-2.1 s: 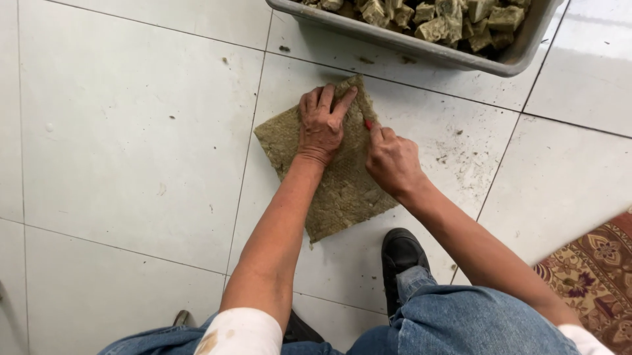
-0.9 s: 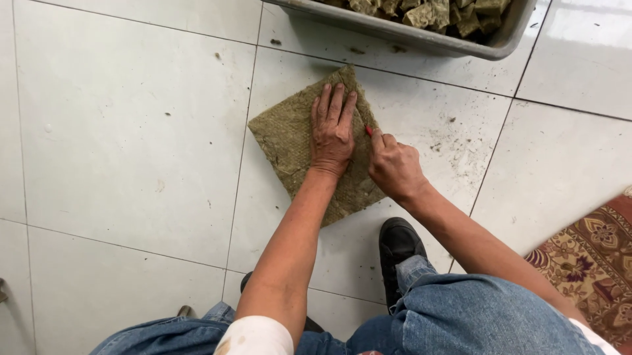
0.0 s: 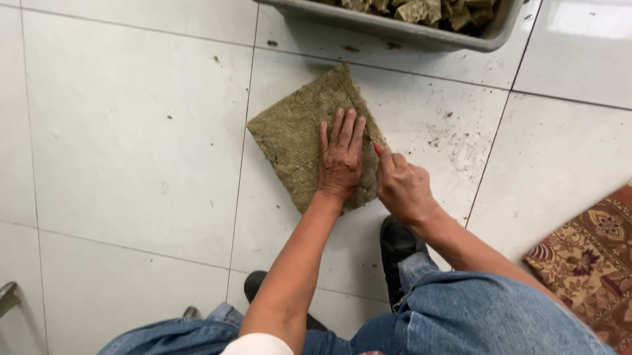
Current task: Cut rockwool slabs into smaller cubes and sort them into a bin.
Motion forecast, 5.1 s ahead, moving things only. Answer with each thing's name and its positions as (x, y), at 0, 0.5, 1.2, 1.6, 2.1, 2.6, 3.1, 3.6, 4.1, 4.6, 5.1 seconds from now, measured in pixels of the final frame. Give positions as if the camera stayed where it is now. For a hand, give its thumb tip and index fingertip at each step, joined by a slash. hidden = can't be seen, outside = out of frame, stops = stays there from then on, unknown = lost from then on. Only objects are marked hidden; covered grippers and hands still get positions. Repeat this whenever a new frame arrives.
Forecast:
large olive rockwool slab: (320, 144) (320, 143) (320, 141) (319, 110) (318, 111) (319, 111) (322, 109) (323, 110) (321, 111) (317, 100) (318, 146)
red-handled knife: (377, 149) (375, 148) (373, 143) (378, 125) (380, 131) (390, 148) (391, 147) (394, 164) (395, 168) (441, 165) (431, 127)
left hand: (357, 144)/(360, 118) (357, 142)/(361, 117) (381, 181)/(362, 136) (386, 161)/(371, 105) (379, 160)/(371, 104) (377, 162)/(371, 104) (376, 161)/(372, 104) (377, 165)/(373, 103) (379, 165)/(372, 103) (364, 147)/(370, 100) (329, 138)/(330, 77)
right hand: (380, 162)/(382, 152) (385, 167)/(386, 151) (379, 160)/(381, 148) (388, 143)/(387, 128) (388, 149)/(392, 136) (393, 163)/(396, 151) (395, 167)/(398, 150) (399, 177)/(402, 176) (406, 182)/(409, 178) (440, 176)/(439, 180) (424, 143)/(420, 131)

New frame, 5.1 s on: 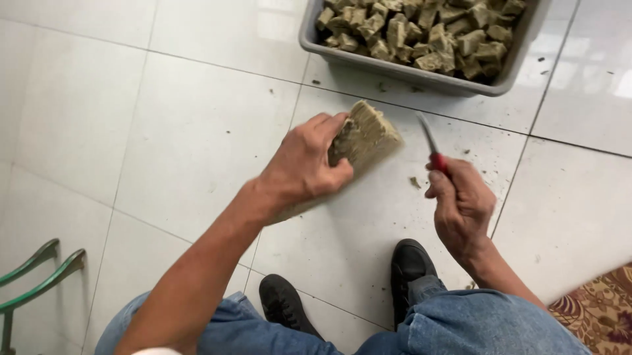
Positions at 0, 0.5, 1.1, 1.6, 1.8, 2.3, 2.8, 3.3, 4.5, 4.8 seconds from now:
large olive rockwool slab: (331, 166) (341, 168) (363, 159) (363, 145) (364, 145) (366, 141) (363, 139) (354, 149) (349, 155) (352, 154)
red-handled knife: (436, 158) (417, 154) (413, 158) (407, 162) (406, 164) (408, 172) (413, 183) (413, 185) (408, 181) (414, 181)
left hand: (340, 160)/(346, 110) (380, 163)/(372, 109) (387, 156)/(376, 106) (397, 123)/(364, 94) (395, 121)/(363, 95) (387, 107)/(358, 88) (374, 98)/(355, 93) (342, 92)/(331, 91) (366, 158)/(379, 139) (365, 158)/(379, 138)
right hand: (429, 172)/(426, 161) (415, 165)/(418, 149) (414, 169)/(417, 153) (408, 172)/(413, 157) (408, 173)/(412, 159) (410, 180)/(415, 166) (417, 191)/(421, 181) (419, 198)/(422, 190) stops

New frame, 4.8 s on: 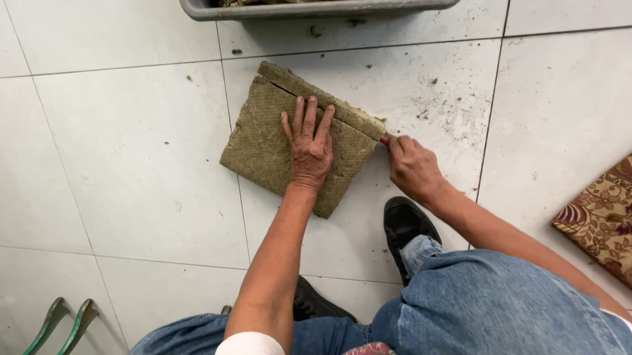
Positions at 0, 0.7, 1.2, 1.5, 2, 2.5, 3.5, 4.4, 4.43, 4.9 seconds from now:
large olive rockwool slab: (300, 141) (239, 178) (220, 190) stops
red-handled knife: (383, 141) (381, 94) (361, 116) (403, 101) (315, 122) (317, 122) (320, 119) (349, 130) (351, 132) (376, 145)
long rockwool strip: hidden (328, 69) (315, 97) (325, 129) (340, 133) (335, 133) (345, 132) stops
left hand: (325, 132)/(332, 107) (275, 170)/(277, 157) (313, 91)/(306, 104) (324, 123)/(314, 131) (307, 126)/(292, 112) (311, 126)/(299, 112) (323, 128)/(307, 106) (346, 136)/(334, 112) stops
right hand: (396, 155)/(398, 149) (389, 100)/(386, 92) (361, 130)/(357, 121) (394, 114)/(392, 104) (331, 131)/(322, 115) (332, 132)/(324, 114) (338, 135)/(330, 114) (370, 148)/(362, 125) (372, 150)/(364, 127) (392, 159)/(384, 138)

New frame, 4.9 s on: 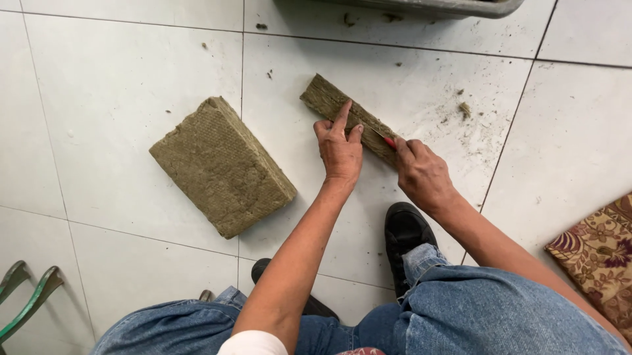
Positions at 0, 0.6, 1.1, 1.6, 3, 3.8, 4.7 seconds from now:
red-handled knife: (388, 141) (390, 140) (401, 149) (417, 152) (319, 104) (323, 105) (358, 129)
long rockwool strip: (360, 125) (356, 118) (348, 113) (347, 108) (349, 114) (351, 113) (355, 117)
left hand: (361, 128)/(348, 102) (383, 143)/(353, 101) (386, 142)/(346, 97) (386, 138)/(344, 92) (313, 105)/(292, 85) (314, 103)/(293, 84) (335, 114)/(323, 90)
right hand: (402, 158)/(397, 136) (406, 158)/(402, 138) (414, 164)/(412, 147) (423, 162)/(427, 154) (337, 118)/(328, 98) (346, 124)/(337, 103) (373, 143)/(367, 124)

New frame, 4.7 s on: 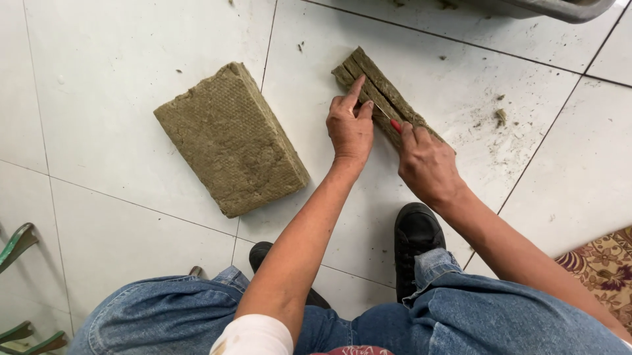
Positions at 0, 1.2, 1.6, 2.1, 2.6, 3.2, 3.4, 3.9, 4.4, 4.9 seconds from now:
red-handled knife: (394, 123) (414, 156) (418, 160) (418, 166) (443, 193) (416, 142) (451, 119) (439, 115) (431, 119) (416, 118)
long rockwool strip: (391, 109) (386, 110) (385, 104) (385, 104) (384, 108) (386, 105) (381, 119) (384, 121) (380, 124) (377, 128)
left hand: (370, 103)/(362, 75) (384, 127)/(371, 87) (397, 141)/(390, 104) (398, 141)/(391, 103) (394, 138)/(389, 104) (400, 113)/(359, 84) (378, 138)/(372, 103) (419, 126)/(405, 84) (414, 120)/(399, 91) (411, 120)/(400, 99)
right hand: (408, 140)/(405, 119) (423, 174)/(425, 155) (423, 176)/(427, 160) (429, 185)/(434, 182) (451, 206)/(455, 201) (419, 148)/(408, 147) (450, 133)/(443, 129) (445, 130)/(454, 116) (438, 135)/(444, 121) (430, 140)/(431, 131)

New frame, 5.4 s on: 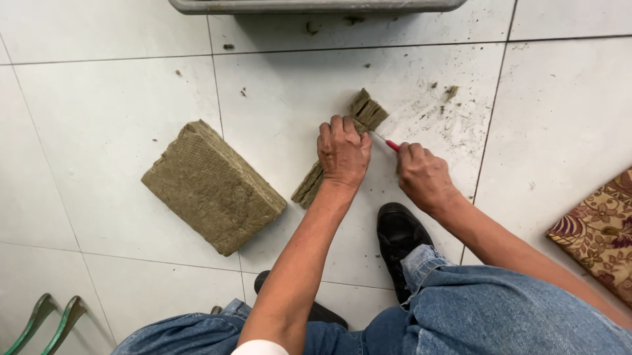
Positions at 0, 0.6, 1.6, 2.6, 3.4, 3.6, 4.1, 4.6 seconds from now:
red-handled knife: (390, 144) (380, 115) (373, 148) (371, 138) (370, 151) (370, 151) (382, 158) (379, 139)
long rockwool strip: (334, 160) (331, 163) (336, 161) (313, 169) (337, 155) (339, 155) (333, 162) (325, 152)
small split rockwool chunk: (365, 106) (351, 83) (349, 56) stops
small rockwool cube: (377, 117) (369, 97) (368, 71) stops
small scored rockwool chunk: hidden hidden (363, 127) (349, 116) (350, 90) stops
small scored rockwool chunk: hidden hidden hidden hidden (358, 129) (358, 129) (358, 129) (364, 108)
left hand: (366, 136)/(350, 120) (372, 145)/(351, 118) (366, 152)/(343, 132) (347, 151)/(330, 135) (359, 159)/(333, 133) (361, 155)/(338, 134) (355, 151)/(342, 140) (352, 152)/(328, 127)
right hand: (405, 160)/(404, 152) (394, 128)/(397, 121) (384, 159)/(387, 149) (384, 148)/(392, 147) (379, 163)/(384, 157) (379, 162)/(384, 157) (398, 175)/(399, 166) (388, 155)/(395, 151)

